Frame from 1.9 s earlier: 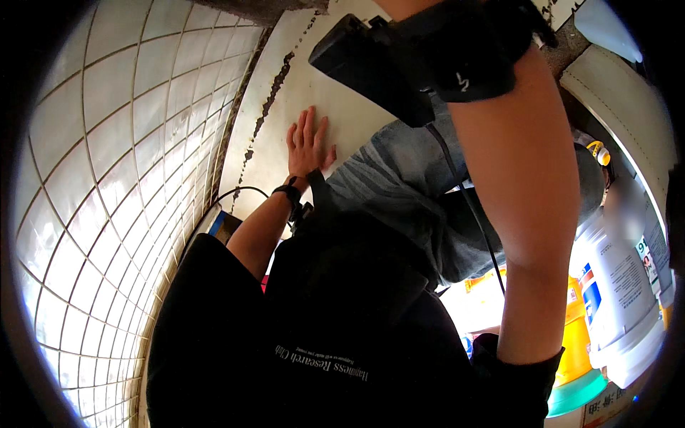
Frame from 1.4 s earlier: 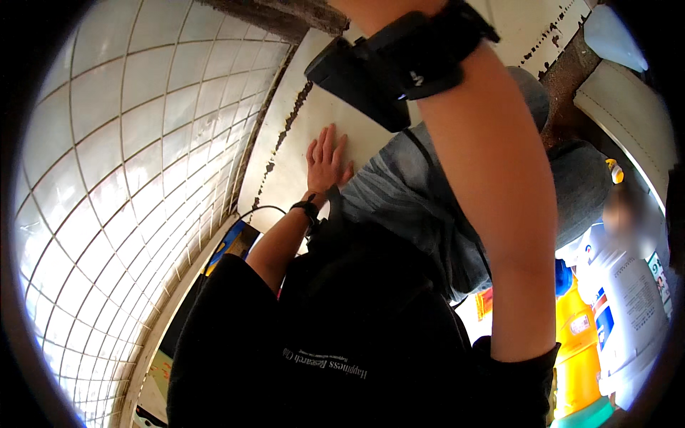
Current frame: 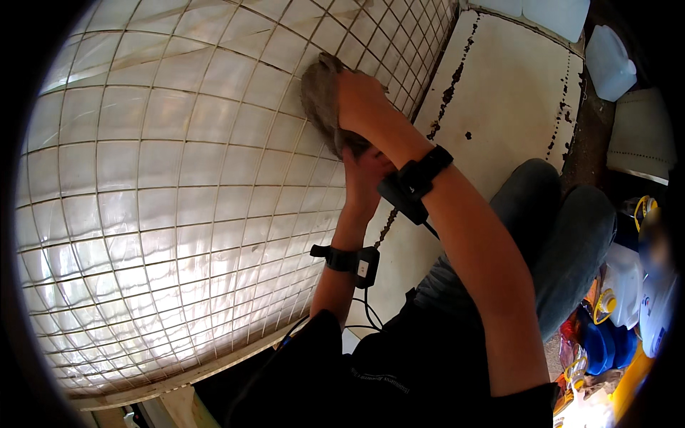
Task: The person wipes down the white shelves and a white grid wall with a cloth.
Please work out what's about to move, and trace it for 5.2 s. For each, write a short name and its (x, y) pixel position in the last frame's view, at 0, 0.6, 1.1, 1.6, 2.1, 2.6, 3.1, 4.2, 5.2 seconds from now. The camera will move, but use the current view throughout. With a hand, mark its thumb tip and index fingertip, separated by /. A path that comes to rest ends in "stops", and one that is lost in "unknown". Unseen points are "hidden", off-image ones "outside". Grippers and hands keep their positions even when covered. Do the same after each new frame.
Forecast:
gray-brown cleaning cloth: (322, 102) (322, 120) (300, 100) (298, 104) (300, 110) (299, 107) (293, 102) (289, 108) (302, 114)
left hand: (348, 143)/(380, 135) (292, 165)/(334, 145) (281, 147)/(288, 158) (270, 139)/(273, 161) (260, 130)/(268, 152) (266, 137)/(269, 156) (263, 121)/(279, 133) (266, 132)/(285, 153) (275, 124)/(294, 149)
right hand: (338, 112)/(340, 99) (335, 106)/(340, 105) (309, 111)/(323, 108) (312, 131)/(317, 122) (317, 102)/(333, 104) (306, 104)/(314, 100) (296, 99)/(292, 92) (295, 85)/(294, 77) (307, 78)/(310, 76)

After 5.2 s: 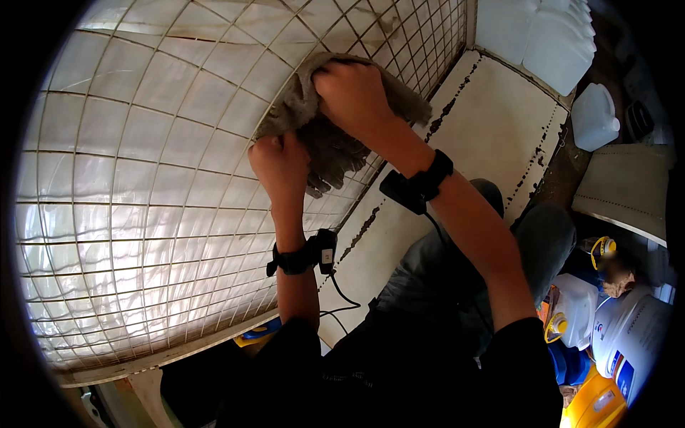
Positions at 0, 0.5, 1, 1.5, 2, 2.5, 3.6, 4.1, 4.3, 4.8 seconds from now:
gray-brown cleaning cloth: (312, 123) (304, 115) (294, 117) (300, 114) (302, 100) (311, 114) (297, 120) (159, 106) (142, 109) (159, 122)
left hand: (286, 126)/(298, 153) (285, 130)/(297, 155) (286, 128)/(295, 158) (287, 127)/(295, 152) (272, 128)/(287, 144) (288, 158)/(284, 138) (252, 172)/(221, 166) (117, 171)/(95, 173) (119, 172)/(99, 169) (112, 176)/(113, 167)
right hand: (324, 92)/(327, 90) (325, 93)/(329, 92) (317, 94)/(321, 94) (317, 100)/(316, 93) (300, 116)/(310, 111) (319, 113)/(327, 94) (304, 106)/(316, 67) (139, 104)/(133, 59) (121, 103)/(121, 67) (170, 81)/(164, 59)

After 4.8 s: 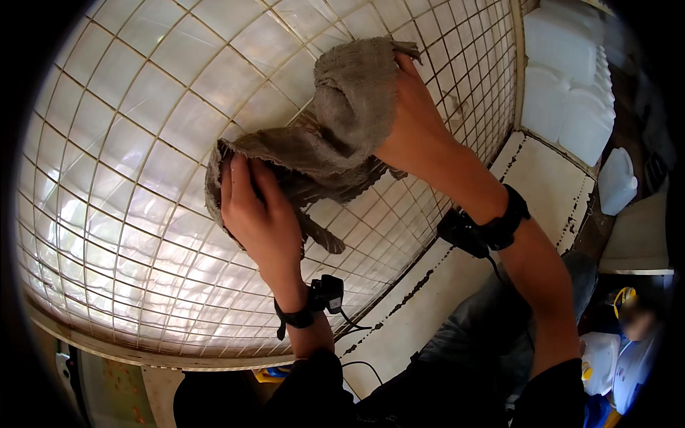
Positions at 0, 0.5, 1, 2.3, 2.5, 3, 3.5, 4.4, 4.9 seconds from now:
gray-brown cleaning cloth: (321, 139) (330, 136) (298, 143) (329, 97) (318, 92) (323, 96) (328, 93) (342, 98) (312, 84)
left hand: (257, 163)/(256, 157) (265, 166)/(257, 154) (263, 170)/(258, 157) (313, 119)/(275, 108) (278, 74)/(248, 72) (272, 67)/(257, 96) (287, 68)/(261, 83) (291, 76)/(257, 87) (285, 86)/(263, 89)
right hand: (336, 111)/(335, 92) (343, 113)/(345, 88) (303, 131)/(293, 114) (364, 55)/(364, 46) (353, 46)/(362, 48) (360, 59)/(358, 41) (364, 56)/(368, 63) (378, 96)/(369, 73) (320, 89)/(306, 65)

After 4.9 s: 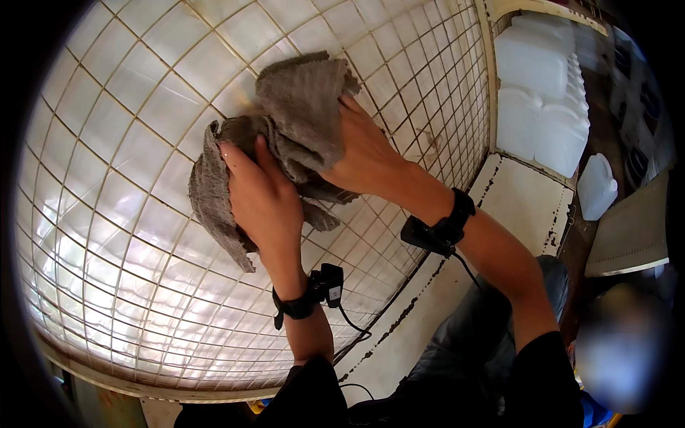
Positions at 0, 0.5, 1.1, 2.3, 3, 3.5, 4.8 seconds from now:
gray-brown cleaning cloth: (287, 139) (286, 138) (278, 139) (264, 149) (264, 153) (274, 143) (428, 226)
left hand: (262, 143)/(243, 144) (264, 143)/(245, 143) (266, 147)/(241, 144) (224, 147)/(228, 158) (219, 143)/(220, 157) (291, 193)/(281, 184) (421, 246)/(418, 235)
right hand: (295, 143)/(281, 120) (300, 136)/(291, 120) (297, 125)/(302, 121) (301, 135)/(305, 125) (306, 131)/(299, 117) (310, 145)/(309, 130) (464, 201)/(479, 182)

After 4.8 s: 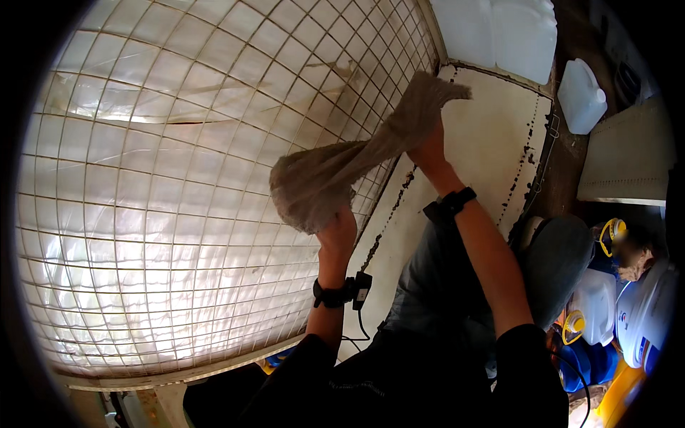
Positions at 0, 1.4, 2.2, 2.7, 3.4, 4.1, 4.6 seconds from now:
gray-brown cleaning cloth: (345, 166) (344, 209) (334, 142) (338, 140) (334, 142) (332, 145) (338, 147)
left hand: (335, 192)/(331, 180) (349, 220)/(351, 208) (318, 156)/(312, 157) (316, 152)/(310, 164) (313, 156)/(310, 166) stops
right hand: (392, 127)/(405, 102) (354, 184)/(353, 170) (326, 157)/(322, 130) (331, 158)/(326, 131) (320, 144)/(319, 127) (319, 151)/(319, 137) (320, 154)/(325, 130)

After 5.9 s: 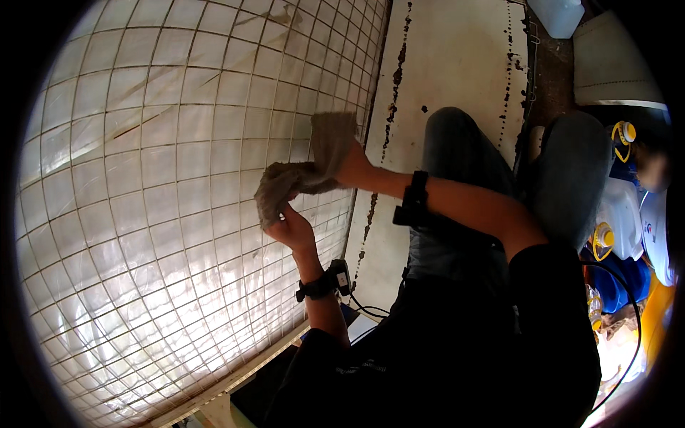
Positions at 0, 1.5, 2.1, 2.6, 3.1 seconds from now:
gray-brown cleaning cloth: (310, 171) (301, 136) (303, 139) (298, 135) (297, 135)
left hand: (283, 192)/(289, 180) (286, 152)/(285, 166) (278, 152)/(277, 167) (284, 153)/(279, 156) (279, 160)/(276, 146)
right hand: (314, 160)/(322, 144) (300, 145)/(286, 120) (317, 146)/(308, 124) (298, 140)/(290, 127) (305, 140)/(302, 131)

